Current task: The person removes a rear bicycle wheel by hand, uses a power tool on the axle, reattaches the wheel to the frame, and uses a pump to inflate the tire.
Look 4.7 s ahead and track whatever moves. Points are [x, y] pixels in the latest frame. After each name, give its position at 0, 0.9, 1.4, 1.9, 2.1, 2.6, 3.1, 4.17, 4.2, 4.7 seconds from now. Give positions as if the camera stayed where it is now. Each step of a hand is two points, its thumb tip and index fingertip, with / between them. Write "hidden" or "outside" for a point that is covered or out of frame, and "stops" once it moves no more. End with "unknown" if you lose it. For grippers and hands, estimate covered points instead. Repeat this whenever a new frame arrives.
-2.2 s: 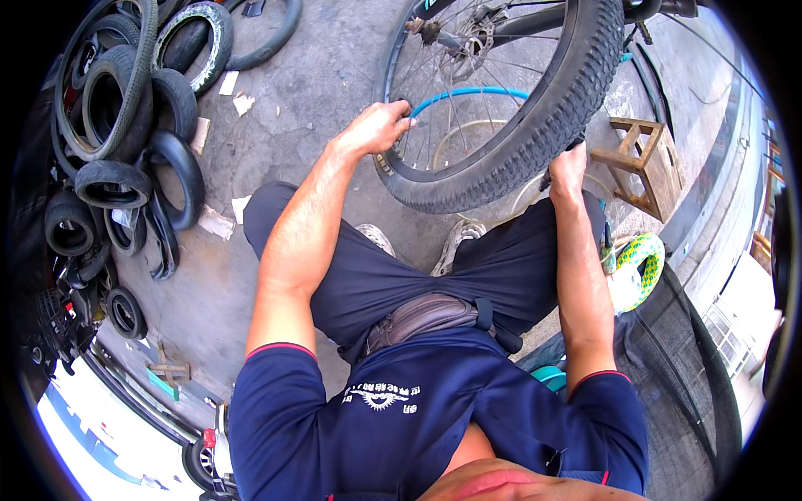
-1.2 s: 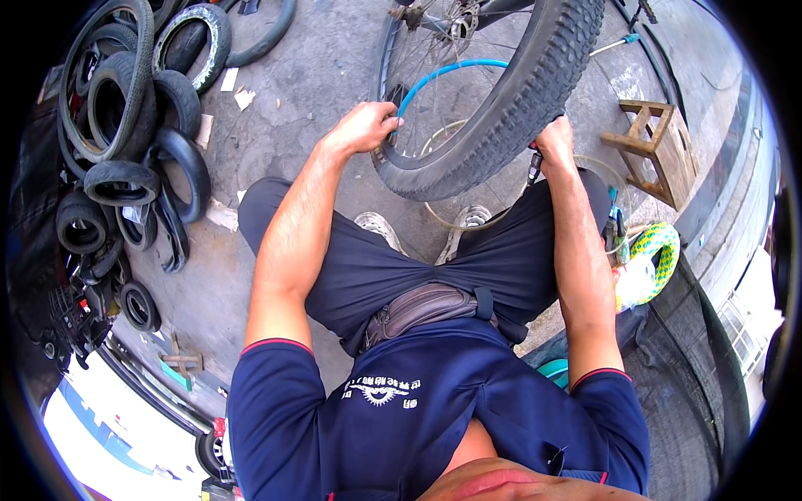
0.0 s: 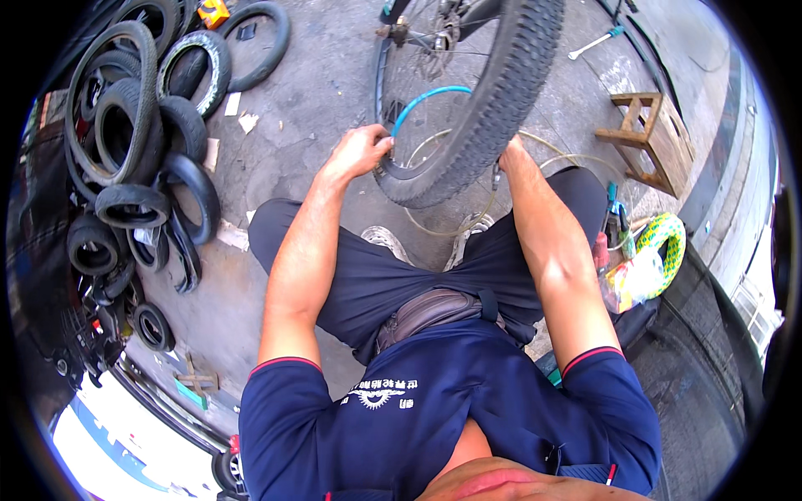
mountain bicycle: [464, 69] [458, 74] [460, 78] [460, 79] [458, 79] [458, 76] [457, 76] [458, 53] [459, 53] [467, 49]
tire inflator with gauge and blue hose: [474, 98] [448, 111] [445, 95] [449, 95] [449, 97] [460, 97] [463, 95] [460, 92] [459, 93] [448, 94]
left hand: [392, 141]/[384, 141] [383, 164]/[385, 157] [380, 138]/[389, 146] [387, 161]/[386, 161] [388, 158]/[385, 155] [386, 154]/[386, 152] [385, 156]/[390, 155] [374, 173]/[401, 173] [377, 172]/[404, 170] [385, 172]/[405, 164]
right hand: [481, 131]/[488, 136] [394, 131]/[402, 130] [393, 130]/[391, 130] [389, 137]/[396, 141] [394, 147]/[405, 146] [395, 161]/[406, 148] [396, 137]/[399, 138] [406, 127]/[397, 135] [405, 129]/[398, 135] [403, 136]/[400, 130]

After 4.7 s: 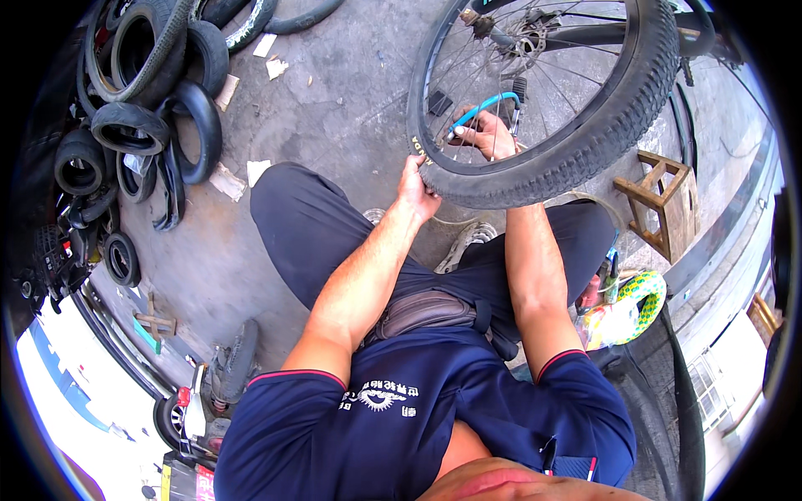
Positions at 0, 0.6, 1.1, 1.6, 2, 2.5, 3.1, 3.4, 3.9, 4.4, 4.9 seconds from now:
tire inflator with gauge and blue hose: [516, 105] [502, 92] [502, 96] [501, 100] [504, 98] [503, 101] [506, 95] [497, 95] stops
left hand: [420, 156]/[442, 155] [425, 157]/[446, 156] [420, 146]/[447, 150] [421, 143]/[435, 161] [436, 136]/[441, 154] [427, 148]/[418, 137] [419, 151]/[443, 159] [423, 152]/[439, 159] [426, 153]/[445, 155] [430, 152]/[447, 157] [420, 152]/[432, 161]
right hand: [457, 129]/[455, 121] [456, 132]/[448, 124] [449, 142]/[444, 131] [491, 133]/[500, 125] [496, 119]/[505, 122] [457, 143]/[452, 130] [456, 125]/[450, 117] [458, 125]/[449, 116] [452, 133]/[444, 128] [454, 146]/[444, 139] [486, 114]/[493, 119]

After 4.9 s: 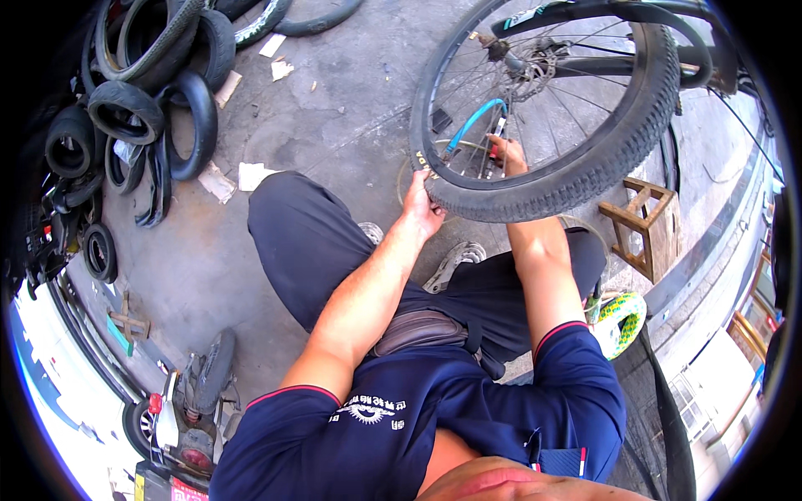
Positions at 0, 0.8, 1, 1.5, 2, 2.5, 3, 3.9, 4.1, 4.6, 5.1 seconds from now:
mountain bicycle: [551, 81] [558, 81] [560, 81] [553, 90] [519, 45] [509, 42] [503, 65] [525, 90] [529, 87] [534, 105] [542, 88]
tire inflator with gauge and blue hose: [500, 121] [531, 128] [547, 131] [576, 104] [566, 99] [562, 96] [563, 100] [526, 87] [532, 87] [556, 91] [581, 121]
left hand: [424, 166]/[436, 177] [429, 165]/[445, 178] [431, 160]/[447, 179] [462, 153]/[450, 138] [453, 163]/[449, 142] [442, 159]/[432, 141] [439, 149]/[428, 139] [450, 153]/[439, 139] [455, 156]/[440, 145] [464, 152]/[451, 147] [489, 147]/[479, 114]
right hand: [487, 136]/[492, 142] [520, 156]/[517, 146] [536, 152]/[540, 144] [562, 127]/[565, 129] [549, 121]/[571, 127] [550, 120]/[570, 123] [549, 123]/[568, 125] [544, 124]/[557, 122] [542, 125]/[552, 123] [547, 125]/[557, 126] [568, 133]/[574, 147]

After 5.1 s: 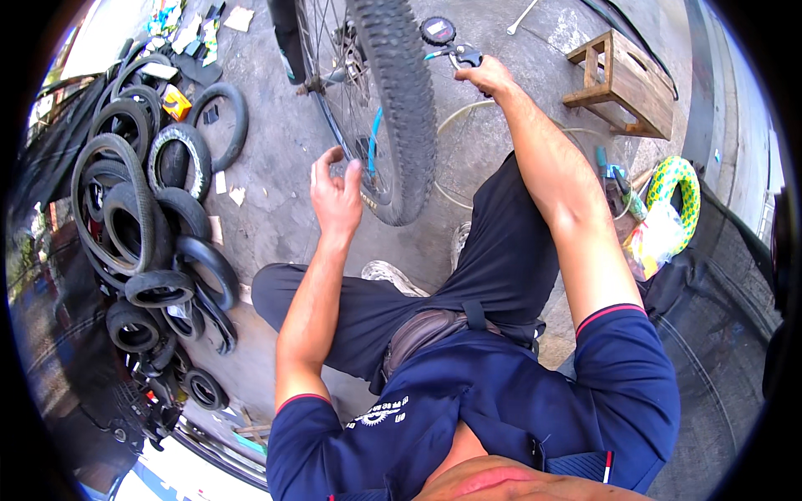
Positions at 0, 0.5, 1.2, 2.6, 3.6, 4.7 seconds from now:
mountain bicycle: [363, 81] [356, 61] [365, 89] [406, 78] [404, 84] [380, 93]
tire inflator with gauge and blue hose: [456, 53] [426, 55] [433, 74] [445, 100] [606, 91] [621, 201]
left hand: [363, 166]/[339, 149] [428, 188]/[389, 163] [423, 195]/[390, 169] [380, 174]/[381, 172] [374, 171]/[373, 170] [363, 182]/[356, 167]
right hand: [454, 75]/[474, 79] [433, 77]/[450, 82] [433, 96]/[455, 99] [381, 163]/[387, 162] [697, 177]/[685, 178] [685, 251]/[694, 255]

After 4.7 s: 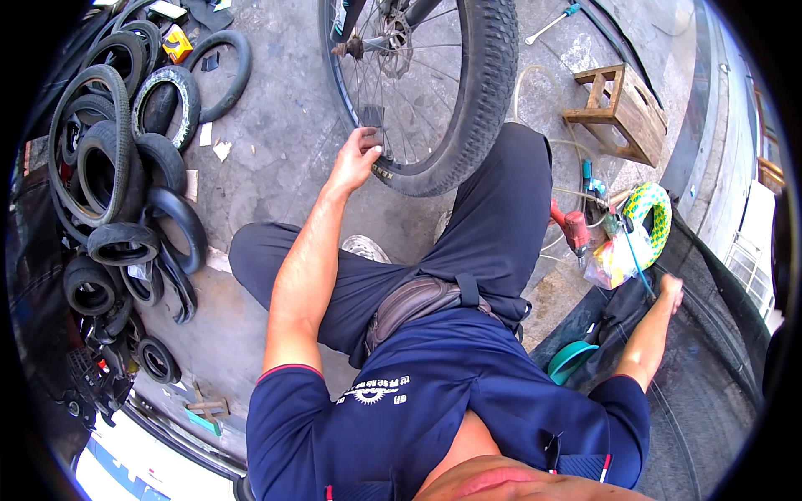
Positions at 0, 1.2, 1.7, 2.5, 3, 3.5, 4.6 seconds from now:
mountain bicycle: [420, 65] [429, 52] [426, 47] outside hidden hidden hidden
tire inflator with gauge and blue hose: [614, 219] [629, 207] [629, 207] [629, 207] [629, 207] [629, 207] hidden
left hand: [381, 147]/[376, 133] [396, 146]/[398, 136] [393, 151]/[392, 141] [360, 179]/[352, 166] [285, 330]/[280, 289] unknown
right hand: [667, 277]/[675, 283] [496, 144]/[478, 91] [477, 156]/[450, 107] [557, 139]/[565, 106] unknown

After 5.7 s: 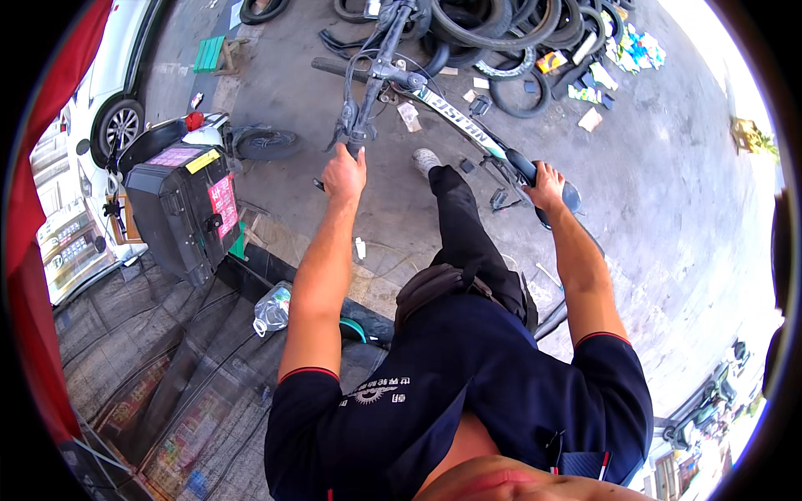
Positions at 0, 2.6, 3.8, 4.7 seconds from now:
mountain bicycle: [454, 119] [202, 2] [221, 5] hidden
left hand: [362, 150]/[343, 153] [145, 39]/[142, 46] [166, 33]/[167, 39] outside
right hand: [526, 189]/[534, 165] outside [222, 5]/outside [264, 109]/[274, 117]

